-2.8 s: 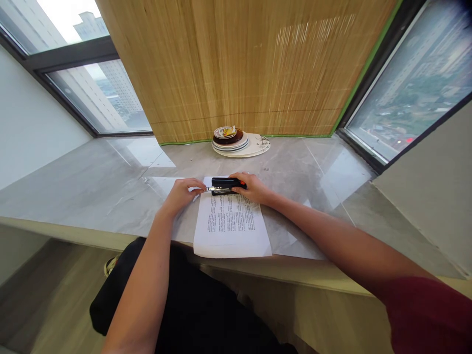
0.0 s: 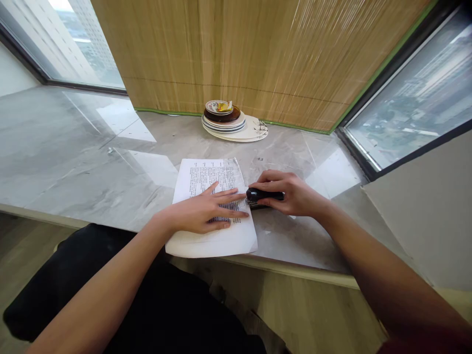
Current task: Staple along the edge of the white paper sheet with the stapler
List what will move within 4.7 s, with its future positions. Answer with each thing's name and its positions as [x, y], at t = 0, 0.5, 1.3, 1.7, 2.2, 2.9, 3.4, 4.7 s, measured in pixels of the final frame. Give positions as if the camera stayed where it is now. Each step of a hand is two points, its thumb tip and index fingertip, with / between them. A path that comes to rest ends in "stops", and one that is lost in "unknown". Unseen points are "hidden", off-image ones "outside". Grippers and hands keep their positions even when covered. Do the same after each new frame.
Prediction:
black stapler: [263, 198] [255, 200] [255, 158] [216, 165] [215, 170] [211, 167] [202, 164] [215, 172]
left hand: [227, 224]/[250, 218] [227, 224]/[249, 219] [224, 225]/[244, 213] [221, 193]/[223, 189] [184, 162]/[185, 161] [174, 163]/[182, 159] [178, 167]/[182, 154] [182, 159]/[185, 155]
right hand: [258, 201]/[247, 193] [256, 203]/[248, 203] [250, 163]/[255, 161] [215, 175]/[219, 173] [231, 170]/[222, 164] [216, 172]/[207, 166] [214, 170]/[204, 167] [215, 180]/[216, 168]

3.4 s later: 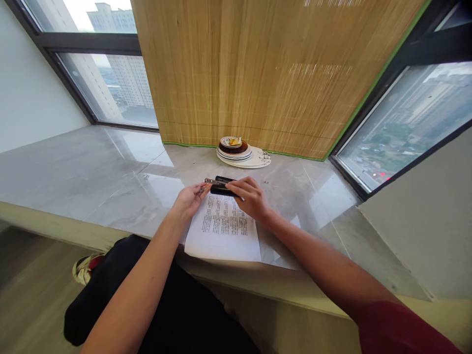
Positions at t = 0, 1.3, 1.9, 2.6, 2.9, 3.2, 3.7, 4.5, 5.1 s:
black stapler: [223, 186] [231, 192] [230, 193] [229, 193] [229, 193] [230, 193] [232, 194] [237, 197] [276, 203]
white printed paper sheet: [223, 222] [223, 222] [223, 222] [223, 222] [223, 222] [223, 222] [223, 222] [237, 229] [283, 232]
left hand: [202, 188]/[205, 178] [207, 182]/[209, 179] [214, 184]/[213, 185] [211, 190]/[216, 187] [212, 193]/[216, 191] [213, 194]/[217, 191] [216, 198]/[216, 189] [205, 184]/[204, 183] [198, 181]/[200, 182]
right hand: [233, 191]/[225, 188] [232, 199]/[232, 190] [232, 200]/[232, 190] [232, 200]/[231, 190] [232, 200]/[231, 191] [232, 200]/[231, 191] [236, 200]/[233, 190] [238, 201]/[240, 194] [283, 185]/[278, 186]

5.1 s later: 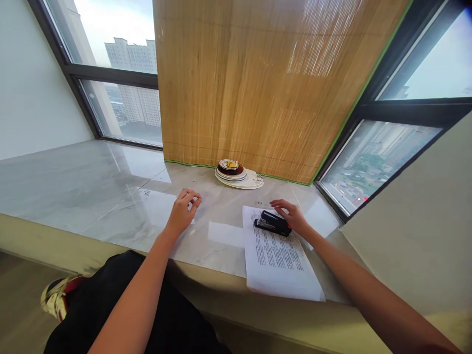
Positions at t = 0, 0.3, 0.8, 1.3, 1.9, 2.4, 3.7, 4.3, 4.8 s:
black stapler: [273, 223] [273, 223] [208, 207] [207, 207] [229, 211] [230, 212] [227, 214] [223, 211] [228, 210]
white printed paper sheet: [279, 253] [279, 253] [210, 233] [206, 233] [231, 243] stops
left hand: [201, 199]/[202, 200] [188, 191]/[189, 194] [165, 190]/[167, 191] [178, 194]/[180, 196] [207, 220]/[210, 211] [212, 220]/[212, 210] [213, 205]/[211, 197] [207, 209]/[214, 206] [216, 203]/[214, 195]
right hand: [276, 206]/[272, 207] [262, 211]/[257, 207] [206, 200]/[204, 197] [210, 208]/[203, 203] [233, 217]/[233, 206] [241, 204]/[240, 207] [232, 216]/[229, 210] [232, 221]/[223, 223] [229, 212]/[232, 203]

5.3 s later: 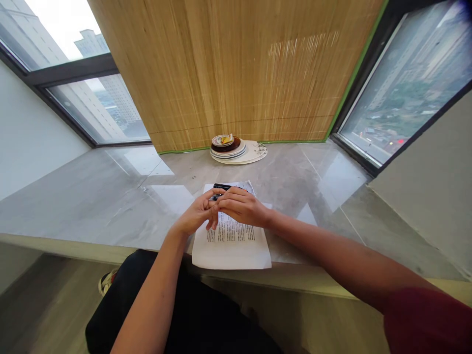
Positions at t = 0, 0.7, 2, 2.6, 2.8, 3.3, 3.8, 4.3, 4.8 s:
left hand: [221, 206]/[227, 195] [202, 184]/[200, 180] [202, 187]/[203, 189] [211, 189]/[213, 185] [213, 194]/[214, 189] [212, 193]/[215, 192] [214, 192]/[215, 188] [215, 194]/[216, 192] [215, 195]/[216, 192]
right hand: [219, 210]/[216, 212] [270, 174]/[264, 174] [232, 197]/[226, 188] stops

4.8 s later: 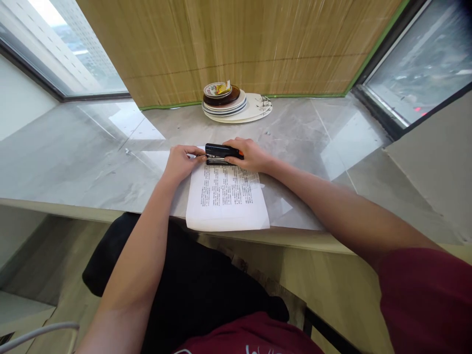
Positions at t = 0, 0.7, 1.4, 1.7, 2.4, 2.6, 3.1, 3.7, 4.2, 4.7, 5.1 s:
black stapler: [223, 153] [227, 149] [225, 152] [238, 134] [279, 161] [274, 163] [278, 176] [270, 170] [268, 172] [265, 174] [274, 169]
white printed paper sheet: [227, 194] [227, 194] [227, 194] [227, 194] [221, 182] stops
left hand: [205, 156]/[206, 153] [207, 157]/[210, 154] [212, 156]/[203, 146] [202, 141]/[201, 144] [242, 187]/[249, 178] [241, 187]/[254, 181] [237, 188]/[250, 190] [238, 193]/[258, 190] [239, 195]/[258, 192] [239, 194]/[257, 191] [239, 194]/[258, 188]
right hand: [226, 158]/[221, 149] [230, 151]/[226, 144] [226, 156]/[223, 146] [240, 136]/[239, 128] [282, 160]/[269, 150] [277, 165]/[261, 156] [282, 175]/[263, 170] [267, 176]/[253, 166] [264, 175]/[255, 170] [267, 175]/[259, 175] [273, 179]/[267, 172]

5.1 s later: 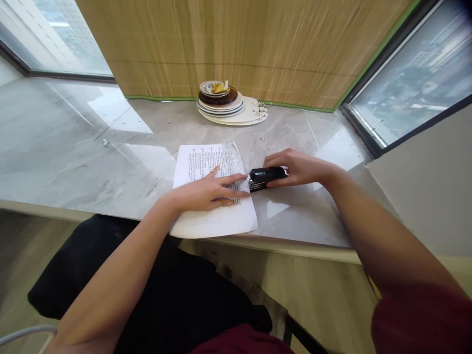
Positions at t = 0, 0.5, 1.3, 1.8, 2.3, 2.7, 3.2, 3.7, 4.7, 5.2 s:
black stapler: [267, 178] [247, 168] [220, 156] [214, 163] [262, 167] [253, 165] [173, 157] [215, 164] [213, 162] [213, 160]
white printed paper sheet: [213, 190] [213, 190] [217, 198] [215, 200] [261, 198] [252, 196] [173, 188] [212, 196] stops
left hand: [231, 202]/[251, 197] [232, 204]/[247, 194] [200, 173]/[201, 163] [194, 179]/[196, 157] [194, 177]/[197, 160] [191, 170]/[192, 157] [113, 126]/[115, 125] [182, 165]/[186, 161] [195, 173]/[195, 167] [195, 172]/[193, 166]

